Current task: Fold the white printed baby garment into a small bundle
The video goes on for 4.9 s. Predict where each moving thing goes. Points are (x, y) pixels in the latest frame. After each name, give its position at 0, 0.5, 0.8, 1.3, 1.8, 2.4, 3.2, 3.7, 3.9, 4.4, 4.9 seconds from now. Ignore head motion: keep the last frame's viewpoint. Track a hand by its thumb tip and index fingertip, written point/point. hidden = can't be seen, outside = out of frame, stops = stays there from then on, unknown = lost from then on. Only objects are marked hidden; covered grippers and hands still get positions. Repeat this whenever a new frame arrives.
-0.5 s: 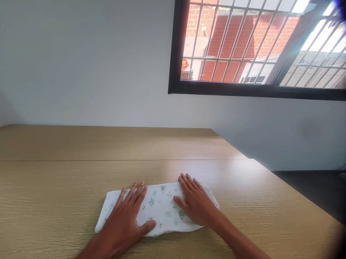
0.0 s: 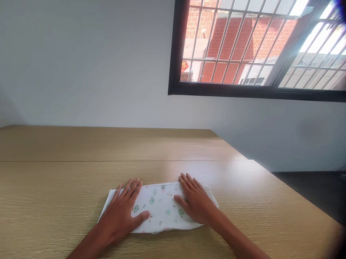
left hand: (146, 210)/(142, 181) (143, 203)/(137, 179) (141, 203)/(137, 179) (152, 218)/(153, 192) (148, 213)/(146, 187) (147, 211)/(144, 186) unknown

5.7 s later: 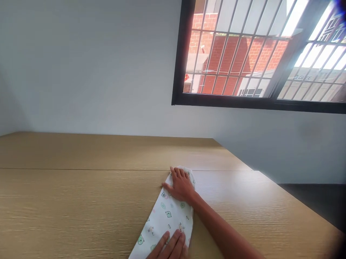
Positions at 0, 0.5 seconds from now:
right hand: (163, 182)/(169, 167) (155, 191)/(156, 175)

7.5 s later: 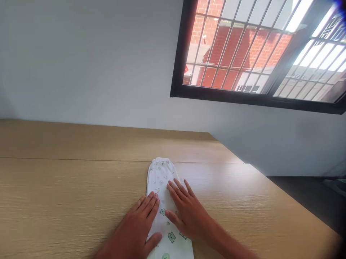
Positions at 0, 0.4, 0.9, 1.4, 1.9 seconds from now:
left hand: (158, 232)/(162, 202) outside/(189, 255) outside/(195, 253) outside outside

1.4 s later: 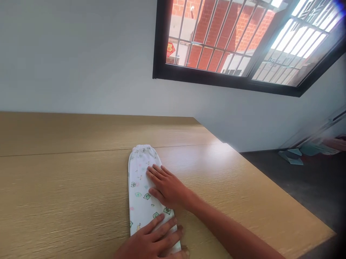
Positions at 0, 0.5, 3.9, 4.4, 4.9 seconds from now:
white printed baby garment: (149, 200) (150, 202) (145, 188) (149, 192) (148, 192)
left hand: (177, 255)/(190, 250) outside unknown

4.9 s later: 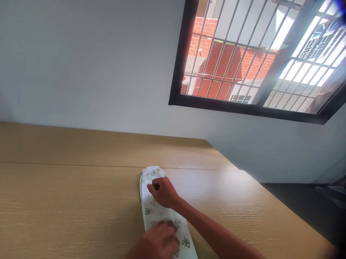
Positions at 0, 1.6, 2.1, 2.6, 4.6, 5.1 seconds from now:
white printed baby garment: (164, 216) (166, 221) (166, 224) (166, 224) hidden hidden
left hand: (174, 247)/(178, 238) outside/(181, 243) outside/(189, 255) outside/(188, 251) unknown
right hand: (151, 185)/(159, 193) (188, 210)/(197, 229) (188, 207)/(194, 228) (187, 209)/(193, 229) unknown

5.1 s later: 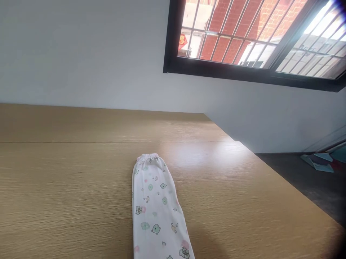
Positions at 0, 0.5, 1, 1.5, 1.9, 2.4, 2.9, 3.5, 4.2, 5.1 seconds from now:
white printed baby garment: hidden (156, 216) (153, 195) (152, 193) (152, 193) (154, 194) (155, 192) (151, 191) (151, 192) (154, 194)

